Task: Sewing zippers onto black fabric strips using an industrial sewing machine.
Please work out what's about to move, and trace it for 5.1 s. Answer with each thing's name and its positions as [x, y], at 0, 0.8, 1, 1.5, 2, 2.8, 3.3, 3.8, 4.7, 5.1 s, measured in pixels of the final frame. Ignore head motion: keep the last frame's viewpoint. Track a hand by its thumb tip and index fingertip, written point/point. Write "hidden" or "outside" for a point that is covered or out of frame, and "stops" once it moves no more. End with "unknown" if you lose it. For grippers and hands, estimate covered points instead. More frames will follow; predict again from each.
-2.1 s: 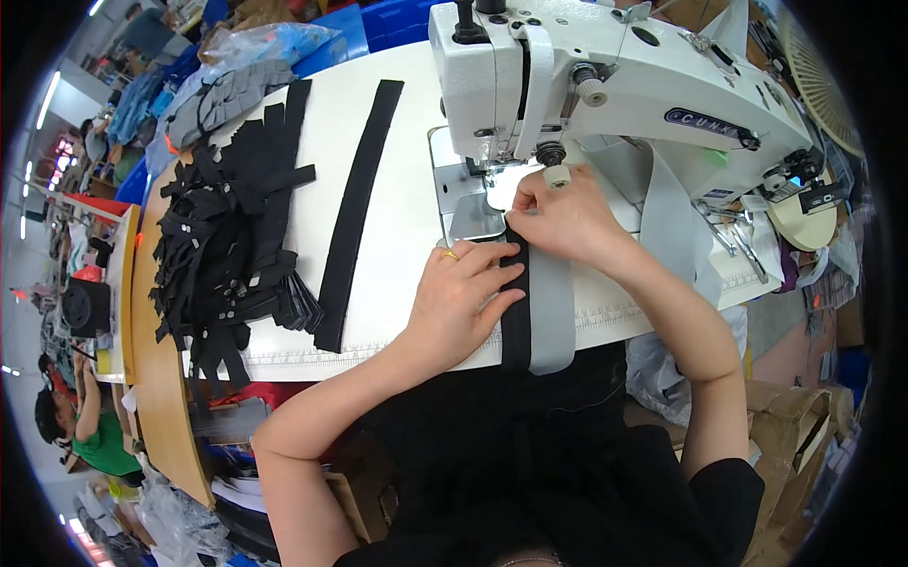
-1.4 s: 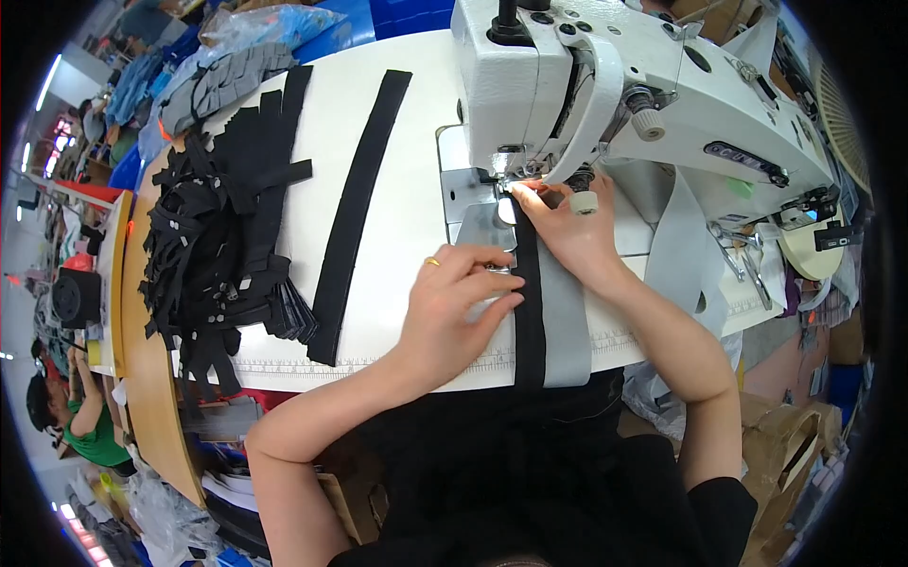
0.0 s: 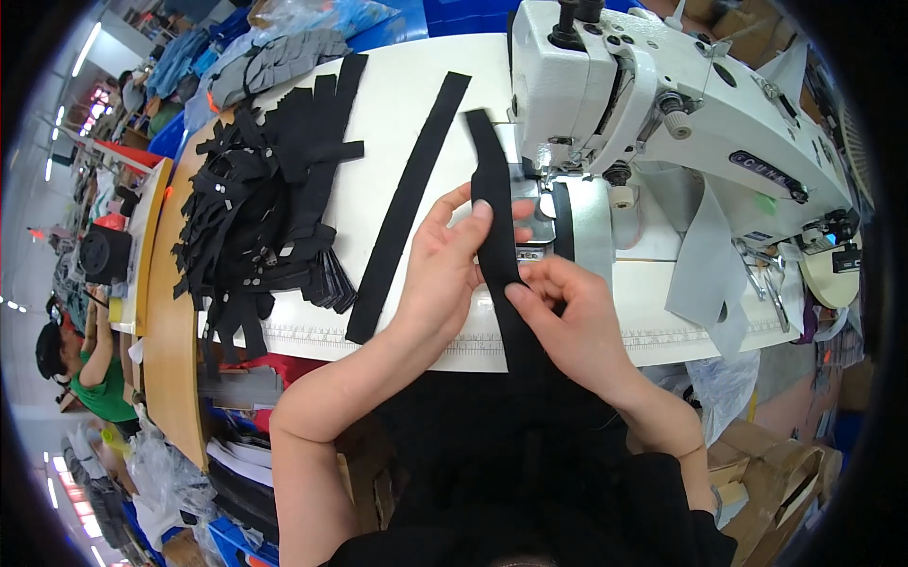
black zipper with metal sliders: [562, 227] [562, 227] [562, 227] [562, 227] [562, 227] [562, 227] [562, 227] [562, 227] [562, 227] [561, 251]
gray fabric strip: [593, 238] [593, 238] [593, 238] [593, 238] [593, 238] [593, 238] [593, 238] [593, 238] [593, 238] [589, 347]
black fabric strip: [501, 269] [555, 320] [553, 328] [551, 329] [548, 327] stops
left hand: [473, 196]/[485, 186] [549, 274]/[550, 279] [552, 270]/[565, 245] [541, 263]/[554, 250] [542, 277]/[546, 268] [522, 206]/[523, 201] [525, 256]/[532, 231] [519, 263]/[533, 228] [512, 235]/[525, 218] [518, 229]/[521, 215]
right hand: [504, 299]/[513, 292] [560, 292]/[571, 271] [558, 296]/[565, 277] [553, 298]/[561, 297] [548, 286]/[556, 290] [543, 263]/[551, 261] [549, 261]/[564, 256] [545, 254]/[562, 246] [558, 243]/[560, 232] [562, 262]/[543, 233]

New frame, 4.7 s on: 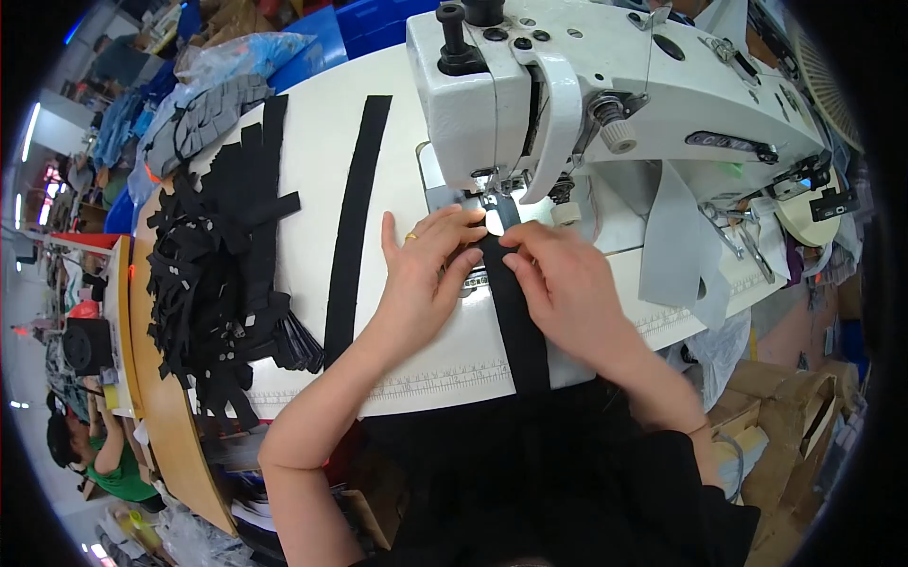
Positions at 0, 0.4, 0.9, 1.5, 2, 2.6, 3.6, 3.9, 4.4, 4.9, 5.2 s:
black zipper with metal sliders: [509, 215] [516, 248] [523, 285] [529, 326] [512, 224] [513, 222] [514, 226] [510, 224] [514, 229] [519, 264] [523, 277]
gray fabric strip: [567, 369] [571, 354] [569, 354] [570, 354] [571, 355] [573, 357] [579, 361] [572, 351] [582, 375] stops
black fabric strip: [524, 340] [522, 337] [520, 337] [502, 334] [524, 339] [530, 341] [535, 343] [532, 339] [531, 340] [522, 338] [517, 347]
left hand: [470, 256]/[481, 235] [475, 249]/[477, 233] [477, 220]/[462, 221] [470, 233]/[461, 231] [486, 268]/[479, 237] [495, 264]/[479, 231] [490, 273]/[496, 249] [490, 272]/[497, 247] [514, 304]/[482, 307] [510, 330]/[498, 348] [503, 332]/[502, 356]
right hand: [519, 256]/[519, 244] [527, 272]/[502, 248] [527, 270]/[504, 244] [529, 274]/[502, 242] [530, 274]/[520, 254] [532, 272]/[522, 253] [545, 279]/[538, 279] [554, 259]/[537, 256] [571, 341]/[557, 329] [519, 405]/[514, 384] [516, 400]/[511, 395]

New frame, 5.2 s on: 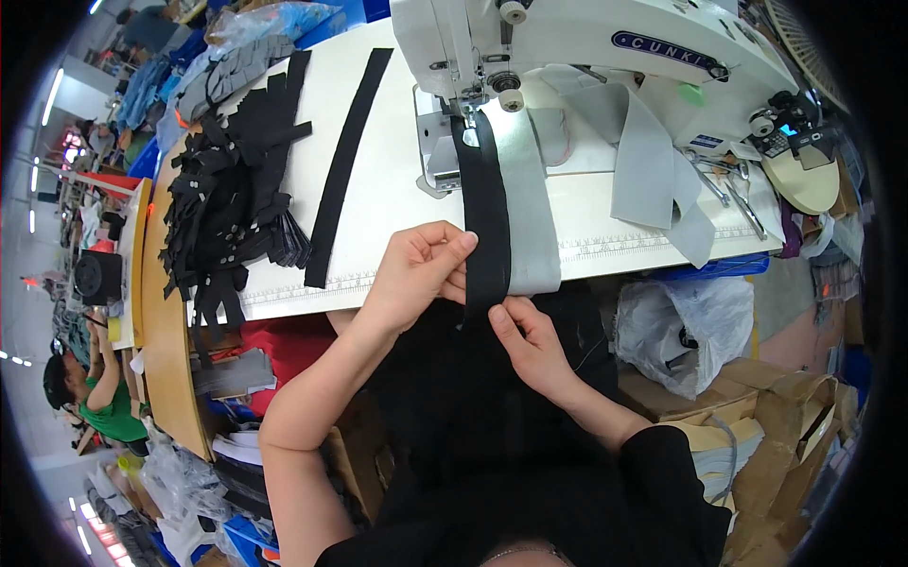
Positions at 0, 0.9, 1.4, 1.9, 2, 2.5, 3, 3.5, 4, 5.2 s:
black zipper with metal sliders: [501, 198] [500, 262] [506, 294] [525, 308] [524, 309] [516, 313] [514, 317] [517, 335] [513, 321] [500, 285]
gray fabric strip: [532, 227] [532, 227] [532, 227] [532, 227] [532, 227] [532, 227] [532, 227] [549, 310] [545, 301] [531, 276]
black fabric strip: [485, 248] [469, 245] [467, 287] [485, 300] [484, 301] [477, 299] [475, 304] [480, 320] [475, 295] [474, 232]
left hand: [471, 230]/[472, 258] [440, 223]/[452, 243] [481, 380]/[483, 367] [515, 344]/[524, 328] [520, 341]/[530, 323] [507, 338]/[506, 348] [508, 340]/[500, 360] [531, 391]/[514, 393] [501, 347]/[483, 327] [460, 192]/[475, 171]
right hand: [488, 315]/[486, 316] [498, 309]/[481, 331] [518, 340]/[504, 346] [539, 355]/[518, 360] [538, 355]/[517, 360] [527, 361]/[513, 370] [524, 391]/[519, 405] [533, 441]/[547, 429] [536, 432]/[526, 425] [524, 428]/[511, 420]

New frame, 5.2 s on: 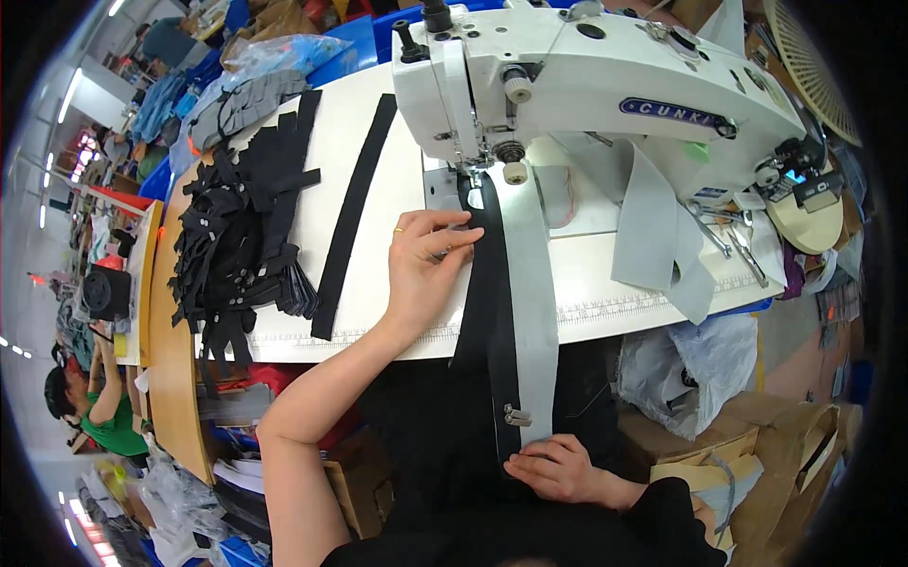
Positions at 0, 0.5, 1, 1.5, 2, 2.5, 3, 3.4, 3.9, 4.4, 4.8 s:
black zipper with metal sliders: [502, 340] [504, 329] [500, 302] [498, 260] [495, 218] [495, 203] [493, 195] [490, 213] [498, 211] [495, 201] hidden
gray fabric strip: [535, 326] [534, 310] [530, 287] [526, 255] [524, 225] [526, 226] [524, 220] [528, 218] [521, 211] [512, 198] hidden
black fabric strip: [478, 291] [477, 285] [477, 278] [478, 260] [479, 234] [480, 234] [483, 236] [479, 235] [481, 227] [469, 198] hidden
right hand: [521, 475]/[508, 467] [518, 465]/[504, 455] [506, 432]/[497, 422] [499, 389]/[493, 374] [496, 335]/[494, 319] [504, 306]/[501, 286] [510, 301]/[500, 284] [508, 284]/[498, 270] [508, 273]/[504, 252] [526, 263]/[515, 250] [543, 254]/[538, 234]

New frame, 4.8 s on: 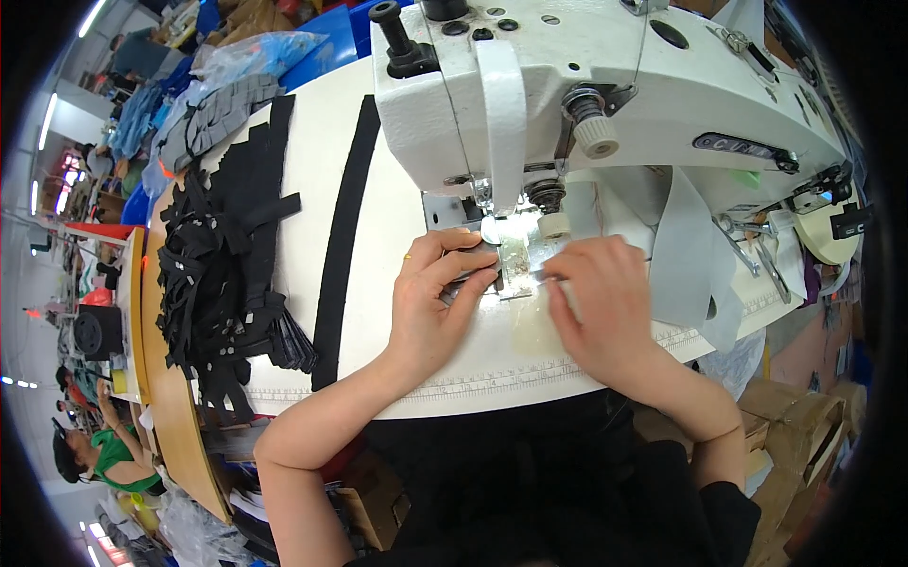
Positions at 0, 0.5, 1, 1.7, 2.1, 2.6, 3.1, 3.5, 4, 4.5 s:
gray fabric strip: [681, 262] [695, 251] [601, 353] [529, 320] [541, 321] [562, 331] [551, 455] [492, 440] [527, 395] [501, 411]
bunch of gray fabric strips: [722, 315] [722, 315] [722, 315] [668, 208] [699, 262] [703, 252] [687, 247] stops
left hand: [483, 277]/[488, 257] [480, 285]/[483, 273] [575, 334]/[585, 289] [493, 384]/[480, 310] [496, 395]/[490, 330] [516, 379]/[506, 376] [481, 474]/[485, 457] [473, 412]/[460, 393] [234, 256]/[233, 263] [195, 267]/[209, 269]
right hand: [563, 290]/[559, 270] [665, 300]/[675, 287] [518, 478]/[521, 472] [642, 238]/[649, 212] [584, 264]/[617, 227] [602, 271]/[625, 245] [600, 417]/[603, 363] [560, 466]/[556, 400] [565, 354]/[588, 359] [532, 364]/[555, 364]

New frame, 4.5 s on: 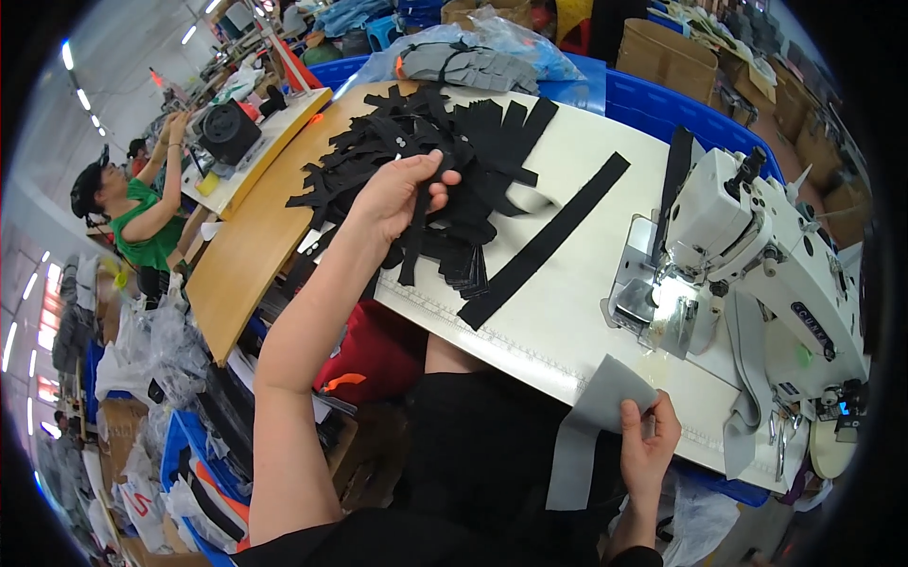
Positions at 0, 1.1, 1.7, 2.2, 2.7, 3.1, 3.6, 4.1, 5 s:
gray fabric strip: [585, 422] [586, 457] [690, 478] [654, 464] [642, 448] [627, 449] [633, 442] [645, 431] [636, 412]
black zipper with metal sliders: [423, 206] [577, 334] [629, 464] [640, 430] [636, 425] [627, 419] [628, 414] [632, 406] [619, 391]
left hand: [434, 153]/[442, 165] [562, 328]/[550, 328] [612, 470]/[608, 471] [642, 436]/[647, 415] [649, 397]/[649, 385] [641, 394]/[643, 383] [639, 392]/[644, 380] [652, 375]/[656, 370] [621, 369]/[630, 359]
right hand: [625, 401]/[635, 413] [611, 440]/[622, 433] [739, 434]/[747, 412] [710, 423]/[708, 400] [671, 403]/[679, 387] [687, 395]/[707, 386] [672, 388]/[687, 391] [688, 380]/[703, 376] [653, 316]/[661, 323]

